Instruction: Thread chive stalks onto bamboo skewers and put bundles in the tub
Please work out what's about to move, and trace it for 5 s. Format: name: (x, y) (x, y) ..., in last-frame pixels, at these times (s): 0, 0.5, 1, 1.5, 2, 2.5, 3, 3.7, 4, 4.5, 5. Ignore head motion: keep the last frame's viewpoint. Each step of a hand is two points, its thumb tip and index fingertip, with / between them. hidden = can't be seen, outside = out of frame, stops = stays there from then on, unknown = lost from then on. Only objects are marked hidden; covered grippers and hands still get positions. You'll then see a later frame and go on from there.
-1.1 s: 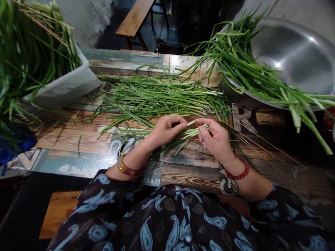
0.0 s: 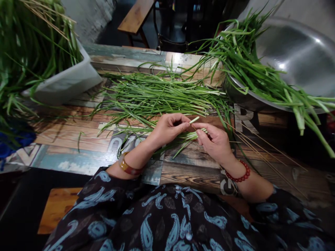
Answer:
bamboo skewer with threaded chives: (193, 135) (193, 135) (193, 135) (194, 133) (194, 125) (186, 135) (186, 135) (187, 136) stops
thin chive stalk: hidden hidden hidden hidden hidden hidden hidden (185, 115) (187, 119) (191, 121) (191, 120)
left hand: (192, 125)/(192, 128) (192, 125)/(192, 127) (188, 125)/(187, 129) (193, 130)/(194, 131) (192, 128)/(188, 134) (177, 112)/(180, 112) (184, 105)/(183, 105) (186, 115)/(183, 112) (187, 120)/(185, 122) (188, 123)/(186, 125) (187, 123)/(186, 126)
right hand: (197, 131)/(191, 127) (198, 131)/(191, 127) (196, 130)/(197, 115) (196, 129)/(195, 115) (198, 132)/(196, 115) (195, 130)/(193, 127) (195, 130)/(192, 128) (195, 132)/(193, 131) (195, 134)/(190, 128) stops

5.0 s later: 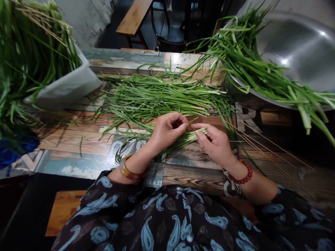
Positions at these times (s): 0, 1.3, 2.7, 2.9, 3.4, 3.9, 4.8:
chive stalk: hidden hidden hidden hidden (186, 116) (191, 117) (193, 121)
left hand: (187, 124)/(186, 128) (186, 123)/(186, 128) (185, 119)/(188, 121) (183, 118)/(186, 117) (183, 117)/(182, 119) (192, 124)/(192, 122) (190, 124)/(191, 126)

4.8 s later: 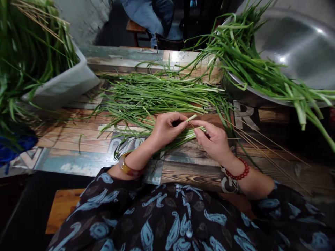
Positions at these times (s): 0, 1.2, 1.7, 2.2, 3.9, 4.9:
chive stalk: (191, 119) (191, 119) (191, 119) (196, 124) hidden hidden
left hand: (188, 122)/(189, 124) (187, 123)/(188, 124) (188, 123)/(186, 124) (192, 126)/(191, 129) (171, 108)/(175, 108) (190, 106)/(190, 106)
right hand: (195, 130)/(189, 124) (195, 129)/(194, 119) (195, 128)/(195, 115) (195, 126)/(195, 113) (196, 130)/(198, 127) (195, 128)/(192, 127)

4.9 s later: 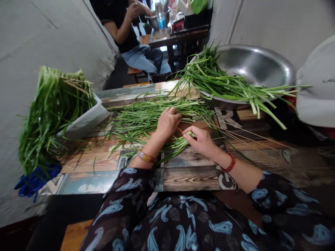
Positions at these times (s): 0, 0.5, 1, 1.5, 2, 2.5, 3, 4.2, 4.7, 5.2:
chive stalk: (182, 117) (179, 124) (181, 126) (181, 125) (181, 124) (181, 124) (182, 126) hidden hidden hidden
left hand: (181, 119)/(181, 119) (179, 127)/(179, 126) (180, 129)/(182, 130) (180, 128)/(182, 130) (180, 127)/(181, 130) (180, 128)/(181, 130) (181, 130)/(181, 135) (180, 127)/(182, 128) (176, 127)/(178, 126) (178, 129)/(180, 130)
right hand: (185, 134)/(183, 135) (186, 135)/(184, 134) (186, 135)/(182, 130) (187, 135)/(180, 129) (187, 135)/(179, 129) (187, 135)/(180, 129) (186, 135)/(184, 124) (185, 137)/(184, 135) (185, 135)/(184, 132) (187, 134)/(183, 129)

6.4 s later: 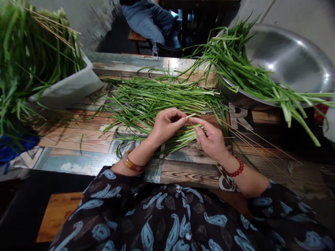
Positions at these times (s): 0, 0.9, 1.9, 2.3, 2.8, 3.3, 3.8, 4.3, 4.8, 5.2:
left hand: (188, 118)/(186, 121) (189, 121)/(185, 124) (180, 112)/(184, 111) (188, 116)/(189, 116) (185, 118)/(186, 117) (190, 120)/(189, 122) (191, 119)/(188, 123) (191, 118)/(190, 119) stops
right hand: (196, 128)/(189, 120) (195, 126)/(194, 114) (192, 129)/(191, 125) (193, 130)/(191, 127) (195, 128)/(194, 124) (195, 127)/(192, 120) stops

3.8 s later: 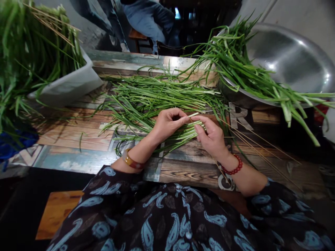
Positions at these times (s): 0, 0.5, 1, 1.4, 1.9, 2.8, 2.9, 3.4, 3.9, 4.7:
chive stalk: (193, 115) (193, 114) (192, 114) (191, 114) (192, 114) (194, 122) (194, 122) hidden hidden hidden
left hand: (191, 118)/(188, 122) (191, 117)/(190, 118) (190, 117)/(189, 119) (190, 117)/(188, 119) (190, 117)/(187, 119) (193, 124)/(188, 127) (193, 125)/(190, 128) (191, 124)/(189, 130) (190, 111)/(194, 111) (187, 112)/(189, 111)
right hand: (196, 126)/(191, 119) (196, 126)/(191, 119) (196, 126)/(191, 119) (196, 126)/(191, 119) (196, 126)/(191, 119) (195, 126)/(194, 113) (195, 126)/(193, 114) (194, 125)/(192, 122) stops

